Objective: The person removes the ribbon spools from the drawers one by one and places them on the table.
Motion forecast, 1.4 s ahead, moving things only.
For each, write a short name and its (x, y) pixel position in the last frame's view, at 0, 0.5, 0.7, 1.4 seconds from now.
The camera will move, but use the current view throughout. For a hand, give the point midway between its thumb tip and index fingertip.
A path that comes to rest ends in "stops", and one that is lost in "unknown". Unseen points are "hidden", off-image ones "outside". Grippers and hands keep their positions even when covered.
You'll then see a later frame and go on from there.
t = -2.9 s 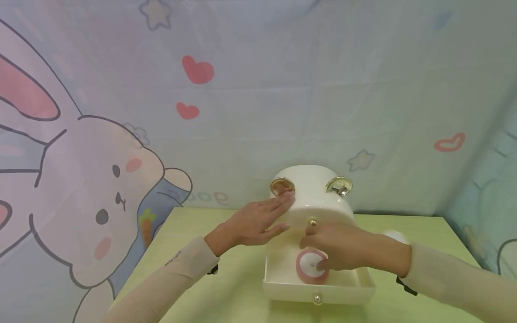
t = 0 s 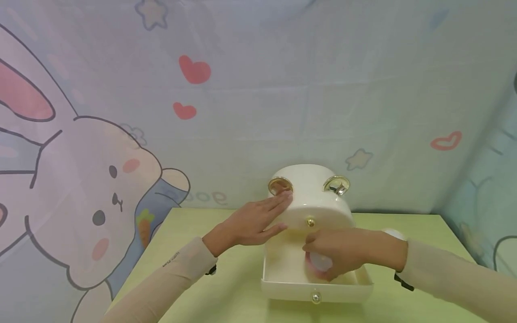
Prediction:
pink ribbon spool: (319, 264) (338, 252) (351, 251) (393, 243)
right hand: (311, 262) (324, 250) (336, 248) (372, 239)

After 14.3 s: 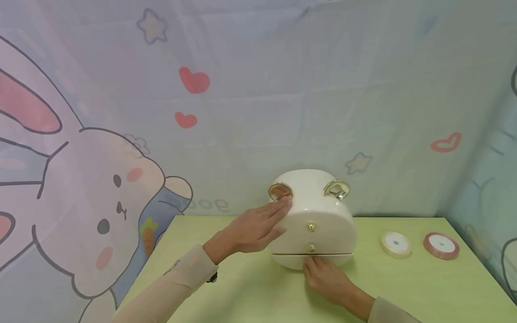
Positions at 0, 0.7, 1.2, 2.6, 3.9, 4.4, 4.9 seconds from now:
cream drawer with curved base: (312, 262) (314, 273) (316, 282) stops
right hand: (305, 257) (306, 276) (301, 302) (304, 310) (301, 273) (304, 276) (304, 278)

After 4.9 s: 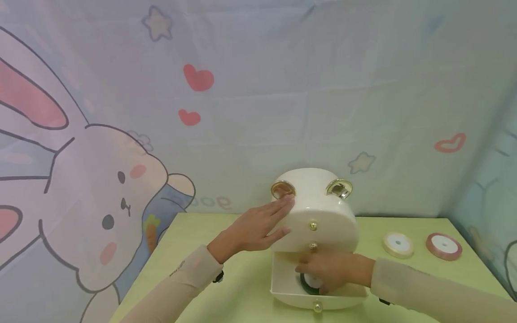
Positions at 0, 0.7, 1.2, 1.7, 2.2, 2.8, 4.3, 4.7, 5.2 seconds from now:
dark green ribbon spool: (313, 281) (313, 282) (314, 282) (319, 281) (327, 276) (344, 273) (425, 269) (436, 274) (437, 276)
right hand: (305, 277) (308, 281) (309, 282) (313, 281) (319, 274) (331, 269) (406, 262) (416, 264) (416, 267)

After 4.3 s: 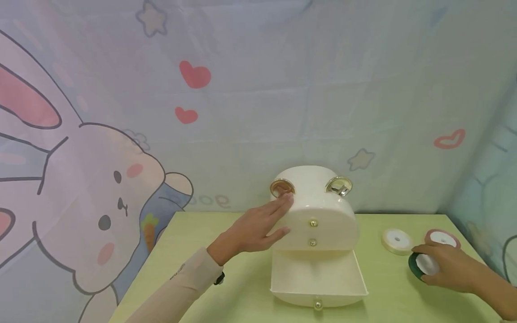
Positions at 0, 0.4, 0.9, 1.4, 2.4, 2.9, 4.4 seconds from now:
dark green ribbon spool: (425, 266) (435, 270) (436, 272) (436, 273) (438, 274) stops
right hand: (405, 259) (415, 260) (415, 264) (414, 264) (381, 256) (349, 263) (303, 310)

